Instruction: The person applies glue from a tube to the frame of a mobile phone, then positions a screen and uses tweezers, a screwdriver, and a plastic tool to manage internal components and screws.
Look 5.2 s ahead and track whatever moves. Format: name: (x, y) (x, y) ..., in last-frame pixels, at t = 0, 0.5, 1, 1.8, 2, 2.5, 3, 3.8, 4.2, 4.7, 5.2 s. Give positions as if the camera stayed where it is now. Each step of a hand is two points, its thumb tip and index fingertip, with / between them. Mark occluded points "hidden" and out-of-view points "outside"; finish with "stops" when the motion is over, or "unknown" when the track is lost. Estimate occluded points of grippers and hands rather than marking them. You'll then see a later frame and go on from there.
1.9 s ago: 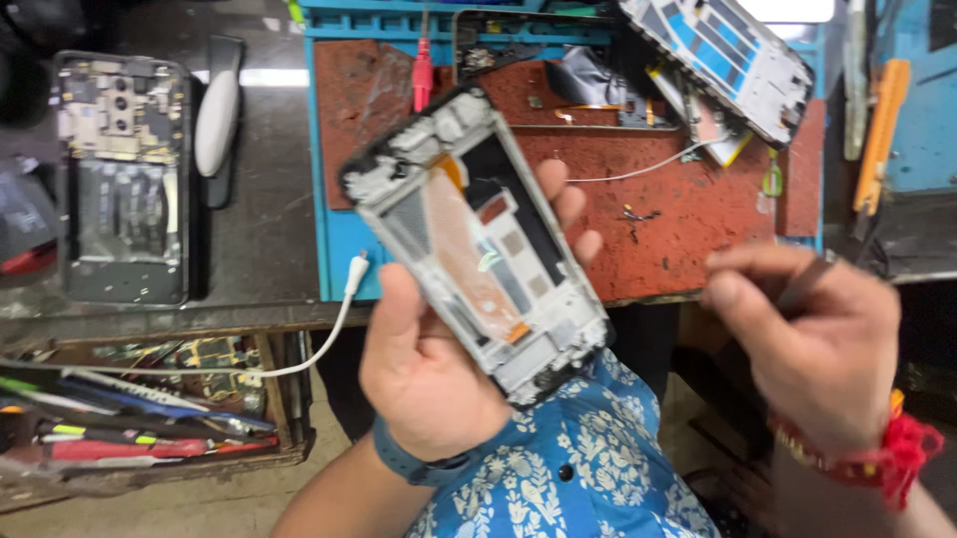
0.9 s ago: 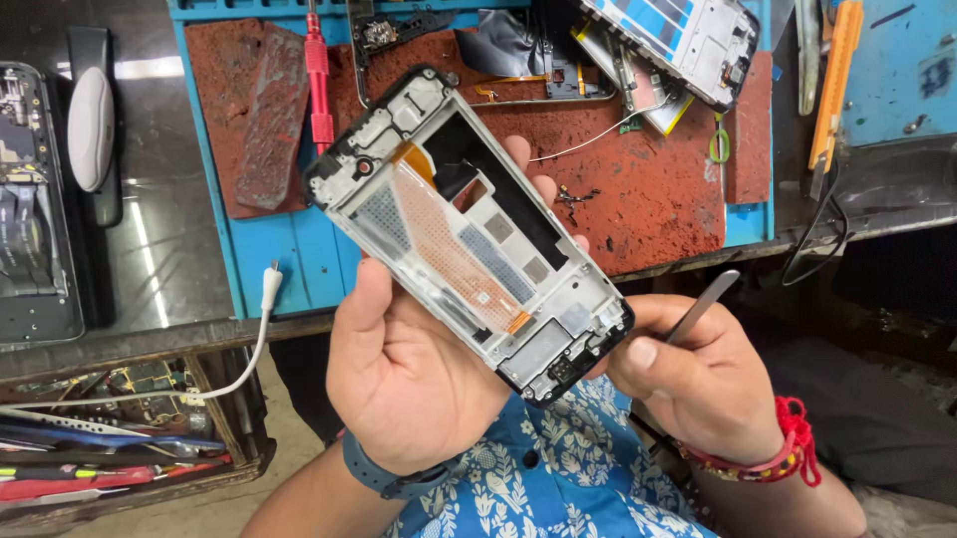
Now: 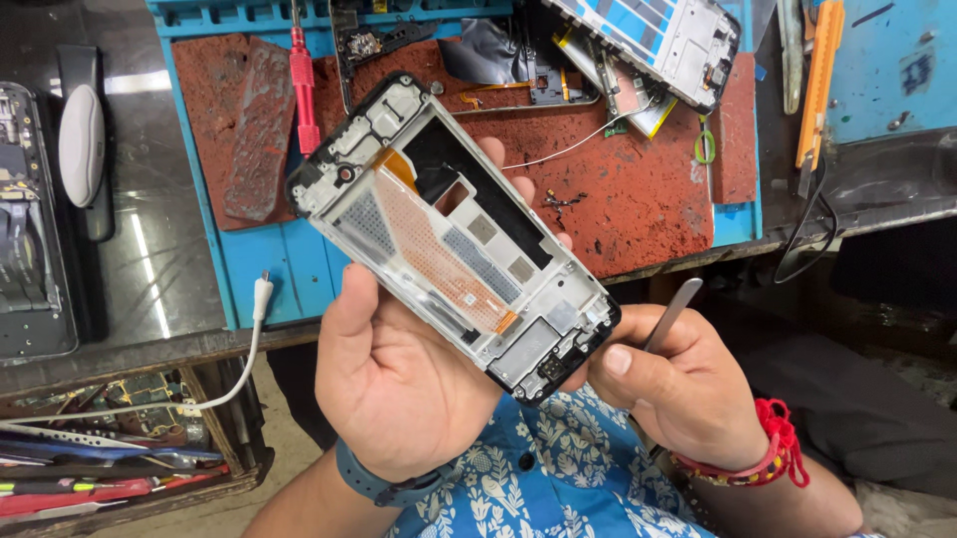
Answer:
phone screen assembly with orange flex cable: (453, 239) (598, 198) (830, 54) (784, 72) stops
phone mid-frame with cutouts: (658, 33) (658, 33) (658, 33) (658, 33) outside outside (505, 280) (445, 278) stops
metal tweezers: (667, 318) (814, 273) (953, 145) (808, 42) (784, 21) (816, 1) (660, 299) hidden hidden (668, 295) (822, 99)
blue and white T-7000 glue tube: hidden hidden hidden hidden hidden hidden hidden hidden outside (590, 383) (626, 410)
left hand: (353, 268)/(442, 170) (463, 330)/(489, 233) (448, 378)/(472, 306) (462, 409)/(481, 329) (451, 409)/(465, 332) (447, 410)/(458, 329) (366, 420)/(319, 379) (437, 370)/(402, 333) (545, 449)/(503, 376) (595, 482)/(598, 437) (624, 492)/(627, 415)
right hand: (617, 352)/(580, 357) (736, 301)/(701, 272) (874, 138)/(867, 163) (707, 116)/outside (689, 112)/outside (690, 93)/outside (595, 349)/(626, 251) (762, 161)/(834, 114) (896, 83)/(892, 88) (687, 314)/(617, 284) (826, 137)/(849, 94)

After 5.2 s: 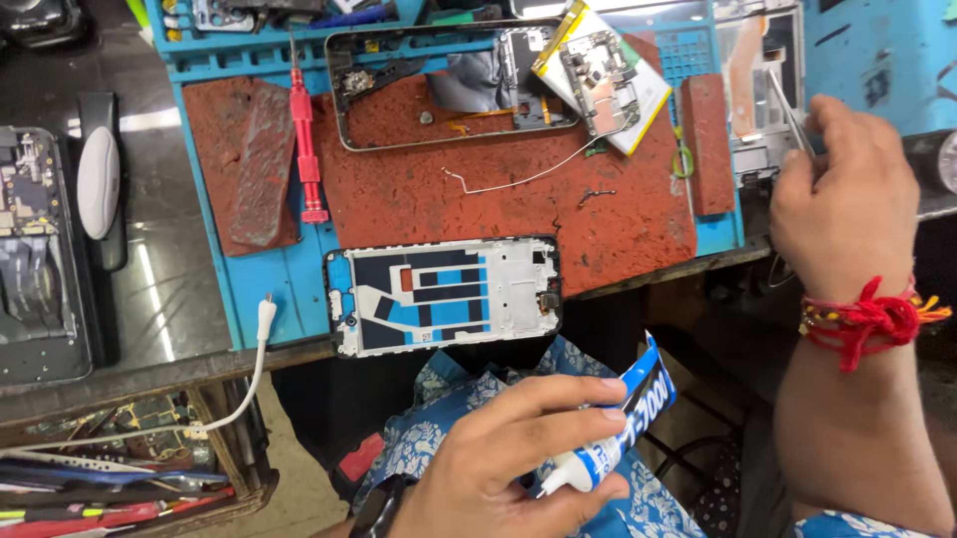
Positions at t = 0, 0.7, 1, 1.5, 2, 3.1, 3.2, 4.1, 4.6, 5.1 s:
metal tweezers: (791, 118) (774, 153) stops
blue and white T-7000 glue tube: (618, 420) (615, 404) (638, 386) (621, 438) (665, 348) (605, 347) (601, 351) (635, 344) (615, 264) (604, 262)
left hand: (618, 500)/(618, 424) (626, 474)/(617, 393) (593, 480)/(570, 369) (510, 476)/(498, 461) (473, 409)/(441, 366) (467, 365)/(446, 325) stops
right hand: (797, 153)/(816, 113) (683, 420)/(629, 334) (688, 389)/(644, 328) (685, 467)/(675, 374) (707, 365)/(721, 292) (643, 350)/(644, 316) (643, 354)/(639, 318) (670, 353)/(681, 318) (645, 265)/(664, 247) (632, 266)/(651, 237)

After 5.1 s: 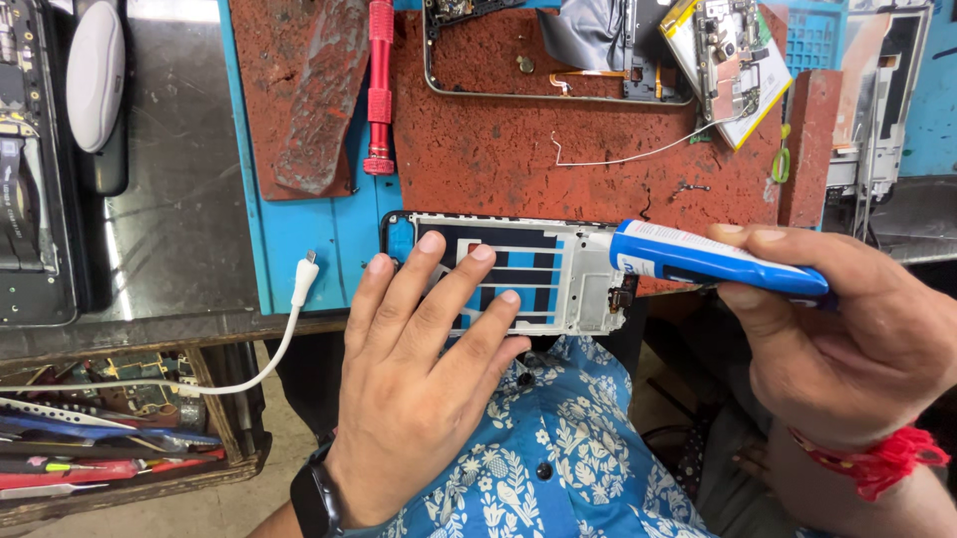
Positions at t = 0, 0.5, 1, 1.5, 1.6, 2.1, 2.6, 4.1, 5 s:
phone mid-frame with cutouts: (508, 273) (512, 271) (532, 272) stops
blue and white T-7000 glue tube: (715, 260) (713, 338) (737, 332) outside outside (873, 144) (894, 124) stops
small black flex cable: (648, 202) (648, 202) (648, 202) (648, 202) (648, 202) (648, 202) (648, 202) (698, 217) (729, 386)
left hand: (519, 349)/(510, 300) (521, 344)/(510, 297) (517, 344)/(506, 297) (519, 341)/(509, 295) (517, 341)/(507, 296) (509, 344)/(499, 300) (513, 343)/(503, 299) (515, 347)/(528, 329) (702, 431)/(692, 339)
right hand: (734, 266)/(770, 239) (747, 350)/(765, 310) (761, 364)/(738, 307) outside outside (821, 194)/(875, 206) (816, 217)/(844, 208) (730, 187)/(716, 190) (783, 380)/(775, 377)

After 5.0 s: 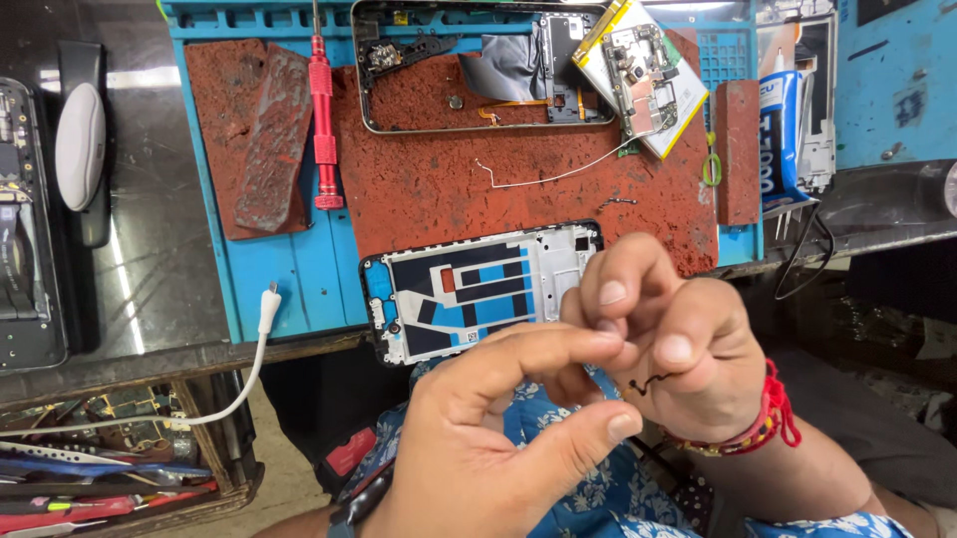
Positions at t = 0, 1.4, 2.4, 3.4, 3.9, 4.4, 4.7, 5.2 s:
metal tweezers: (803, 127) (803, 127) (803, 127) (803, 127) (803, 127) (803, 127) (744, 198) (645, 316)
small black flex cable: (650, 381) (584, 329) (528, 253) (520, 239) (520, 240) (521, 240) (521, 238) (525, 245)
left hand: (629, 425)/(614, 340) (549, 358)/(550, 329) (507, 277)/(510, 251) (499, 253)/(505, 224) (501, 251)/(505, 224) (504, 252)/(507, 225) (502, 252)/(503, 227) (503, 256)/(504, 236)
right hand: (692, 370)/(681, 367) (634, 352)/(637, 314) (660, 276)/(678, 251) (840, 166)/(858, 149) (805, 170)/(828, 136) (795, 180)/(825, 145) (889, 223)/(887, 204) (607, 309)/(658, 322)

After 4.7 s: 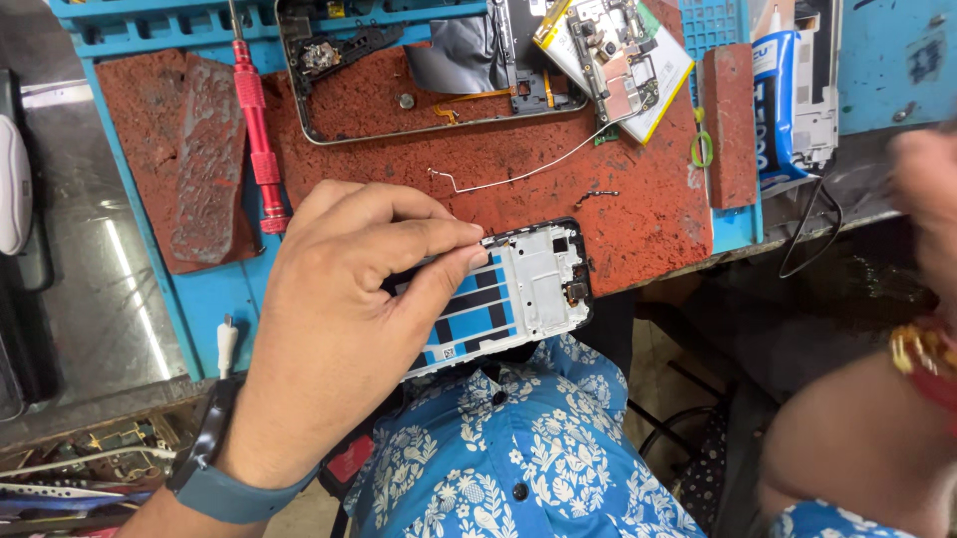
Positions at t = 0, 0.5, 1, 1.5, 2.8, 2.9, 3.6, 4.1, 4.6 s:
metal tweezers: (760, 158) (627, 316) (618, 324) (746, 311) (619, 297) (617, 296) (593, 294) stops
left hand: (471, 260)/(471, 233) (473, 265)/(472, 243) (475, 265)/(473, 240) (473, 262)/(475, 237) (488, 260)/(489, 240) stops
right hand: (899, 186)/(897, 164) (593, 307)/(646, 321) (585, 316)/(635, 328) (737, 297)/(763, 317) (592, 309)/(636, 312) (586, 313)/(634, 314) (566, 315)/(612, 313) (564, 315)/(605, 315) (562, 316)/(605, 317)

